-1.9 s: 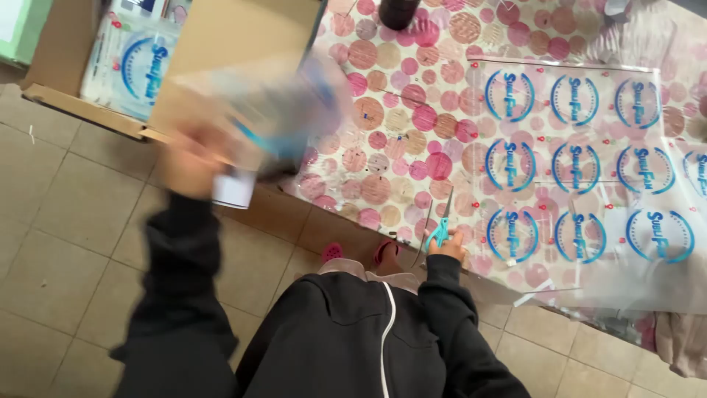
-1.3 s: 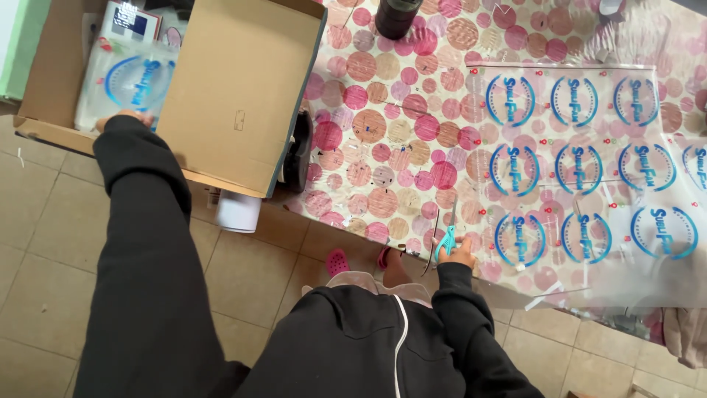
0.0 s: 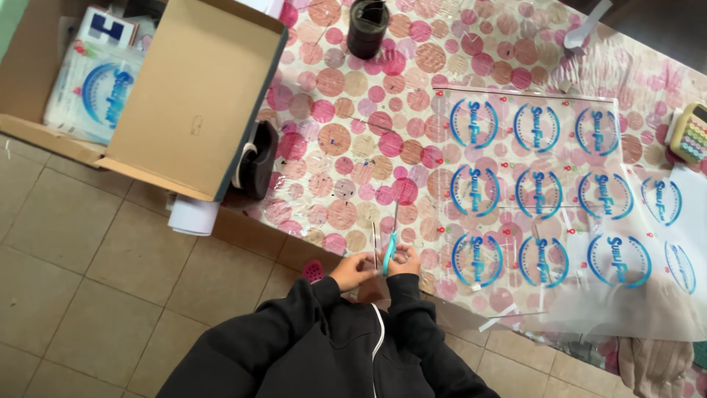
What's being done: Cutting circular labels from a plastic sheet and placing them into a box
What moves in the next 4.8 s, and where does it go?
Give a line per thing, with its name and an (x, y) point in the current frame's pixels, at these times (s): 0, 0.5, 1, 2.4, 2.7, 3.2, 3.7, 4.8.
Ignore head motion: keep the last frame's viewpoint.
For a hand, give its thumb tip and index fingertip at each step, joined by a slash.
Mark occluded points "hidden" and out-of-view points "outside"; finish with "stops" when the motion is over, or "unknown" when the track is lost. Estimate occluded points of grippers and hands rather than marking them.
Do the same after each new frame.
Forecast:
turquoise-handled scissors: (392, 241) (422, 240) (475, 325) (429, 315) (428, 309) (427, 315) (436, 321) (415, 283)
large clear sheet of blue logos: (552, 205) (552, 205) (552, 205) (538, 208) (534, 215) (512, 187) stops
thin clear plastic trimming: (374, 243) (297, 86) hidden hidden hidden hidden hidden hidden
left hand: (381, 275)/(379, 266) (301, 103)/(304, 102) (395, 234)/(395, 232) (378, 249)/(376, 248) (369, 245)/(356, 229) (397, 231)/(393, 227) (382, 222)/(380, 218) (307, 130)/(308, 130)
right hand: (379, 252)/(394, 246) (404, 250)/(419, 244) (458, 318)/(472, 320) (430, 325)/(425, 321) (428, 317)/(425, 312) (426, 322)/(423, 318) (428, 327)/(431, 327) (407, 294)/(419, 293)

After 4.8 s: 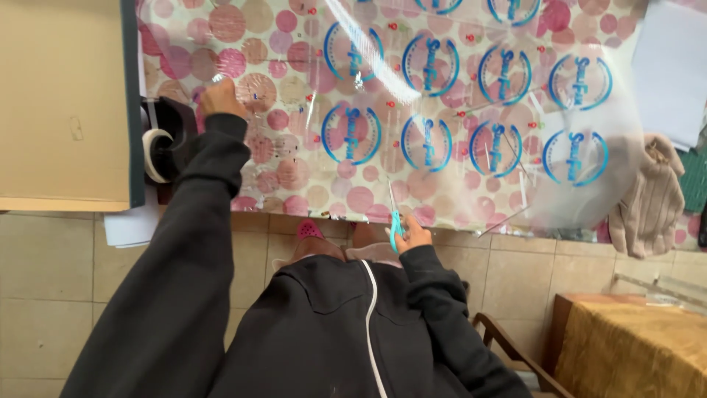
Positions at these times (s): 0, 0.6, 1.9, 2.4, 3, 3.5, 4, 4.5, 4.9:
turquoise-handled scissors: (395, 219) (398, 227) (363, 247) (360, 231) (356, 231) (356, 226) (355, 223) (354, 215) (355, 203)
large clear sheet of blue logos: (464, 83) (464, 83) (446, 110) stops
left hand: (233, 92)/(234, 92) (172, 54)/(168, 58) (304, 193)/(292, 182) (297, 198)/(291, 183) (296, 199)/(289, 185) (294, 200)/(289, 186) stops
right hand: (389, 232)/(401, 227) (391, 239)/(405, 238) (362, 251)/(357, 247) (356, 235)/(354, 236) (352, 236)/(351, 238) (350, 230)/(350, 233) (349, 226)/(350, 229) (346, 218)/(349, 221) (348, 205)/(350, 210)

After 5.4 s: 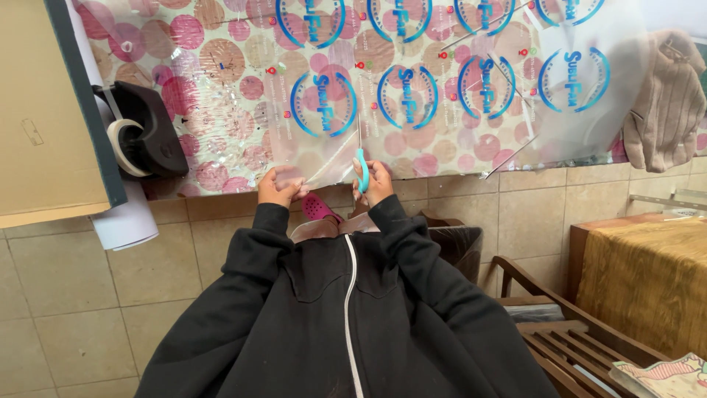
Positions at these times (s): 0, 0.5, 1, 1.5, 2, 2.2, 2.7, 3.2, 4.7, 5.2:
turquoise-handled scissors: (361, 158) (362, 151) (362, 145) (364, 138) (365, 132) (365, 127) (362, 121) (358, 116) (356, 86) (354, 78)
large clear sheet of blue logos: (445, 52) (446, 52) (443, 49) (441, 47) (441, 42) (440, 39) (438, 36) (436, 35) (433, 30) (432, 24)
left hand: (299, 181)/(292, 167) (299, 183)/(292, 169) (299, 184)/(292, 169) (300, 186)/(292, 171) (300, 188)/(291, 172) (300, 190)/(292, 173) (300, 194)/(293, 179) (300, 197)/(291, 181) (304, 208)/(297, 192) (305, 209)/(297, 193)
right hand: (353, 161)/(357, 167) (354, 154)/(358, 159) (355, 148)/(359, 154) (357, 143)/(361, 148) (358, 135)/(363, 140) (357, 133)/(363, 138) (355, 126)/(361, 130) (352, 121)/(357, 125) (349, 89)/(354, 94) (347, 83)/(354, 88)

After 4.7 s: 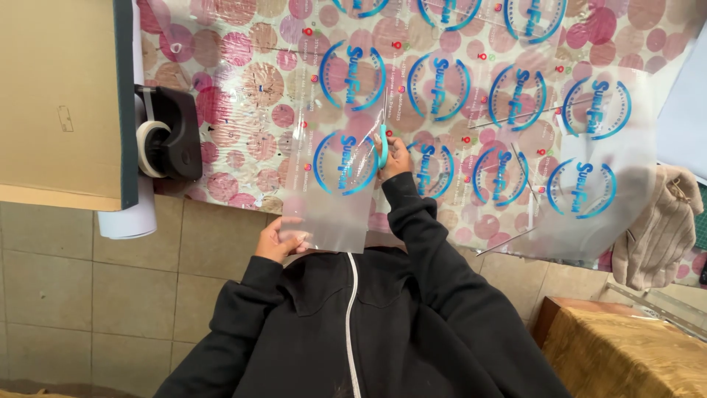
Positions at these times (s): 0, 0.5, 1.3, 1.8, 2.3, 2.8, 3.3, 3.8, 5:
turquoise-handled scissors: (383, 135) (384, 126) (388, 112) (391, 101) (388, 94) (387, 87) (386, 78) (385, 68) (389, 42)
left hand: (303, 236)/(300, 218) (303, 238)/(300, 221) (306, 242)/(301, 224) (306, 246)/(302, 228) (308, 250)/(303, 232) (310, 252)/(304, 235) (310, 256)/(305, 237) (306, 258)/(303, 242) (309, 264)/(306, 248)
right hand: (376, 136)/(379, 140) (375, 129)/(381, 133) (378, 114)/(384, 119) (380, 103)/(386, 108) (379, 94)/(385, 101) (377, 87)/(384, 95) (376, 78)/(382, 87) (376, 66)/(385, 80) (380, 39)/(390, 56)

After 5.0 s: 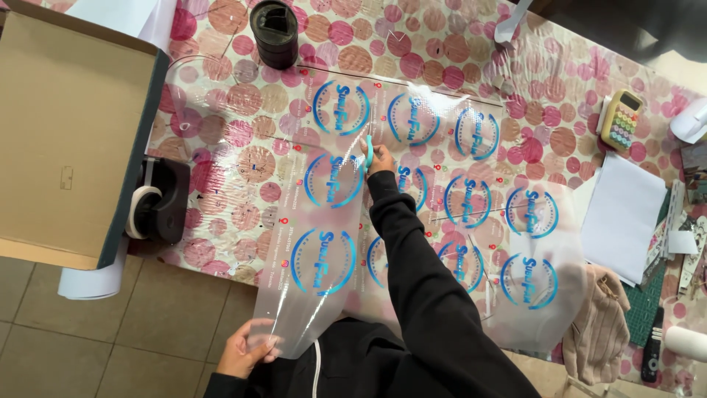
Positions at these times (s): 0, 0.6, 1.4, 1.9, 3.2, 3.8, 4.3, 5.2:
turquoise-handled scissors: (369, 145) (369, 133) (371, 126) (369, 123) (369, 137) (368, 126) (369, 122) (379, 157)
large clear sheet of blue logos: (433, 201) (435, 202) (436, 204) (435, 205) (436, 207) (435, 206) (435, 207) (467, 213)
left hand: (274, 342)/(272, 324) (275, 345)/(274, 328) (274, 350)/(273, 334) (273, 356)/(271, 339) (271, 365)/(271, 347) (271, 368)/(270, 350) (271, 370)/(270, 352) (241, 338)/(235, 325)
right hand: (362, 142)/(369, 155) (362, 130)/(370, 143) (363, 126)/(370, 136) (361, 124)/(372, 136) (361, 136)/(372, 147) (359, 126)/(370, 136) (361, 121)/(371, 132) (363, 163)/(387, 151)

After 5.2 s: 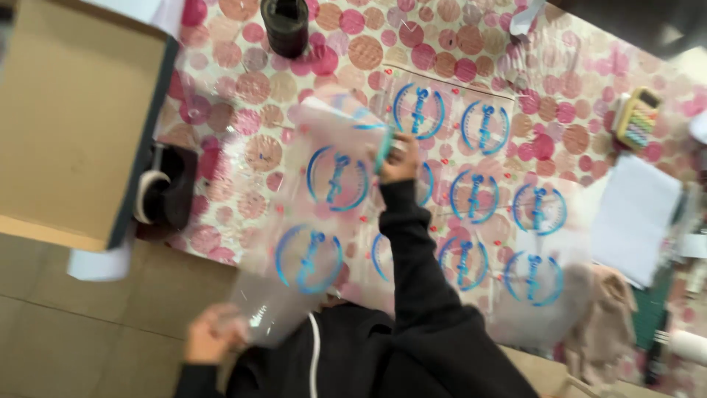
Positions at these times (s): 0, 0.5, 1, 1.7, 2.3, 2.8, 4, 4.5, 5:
turquoise-handled scissors: (384, 146) (462, 250) (319, 300) (299, 290) (295, 286) (291, 283) (284, 259) (281, 251) (309, 269)
clear strip with three blue logos: (320, 216) (367, 215) (364, 213) (358, 219) (362, 222) (360, 226) (361, 233) (359, 235) (382, 226)
left hand: (242, 321)/(237, 308) (248, 212)/(236, 209) (279, 264)/(261, 250) (262, 272)/(252, 257) (263, 278)/(247, 259) (263, 285)/(254, 270) (263, 293)/(254, 275) (262, 295)/(253, 277) (246, 240)/(232, 216)
right hand: (368, 151)/(393, 140) (448, 249)/(464, 253) (318, 305)/(317, 302) (297, 297)/(301, 296) (291, 294)/(296, 293) (284, 292)/(292, 289) (275, 268)/(285, 266) (271, 259)/(283, 257) (300, 282)/(309, 274)

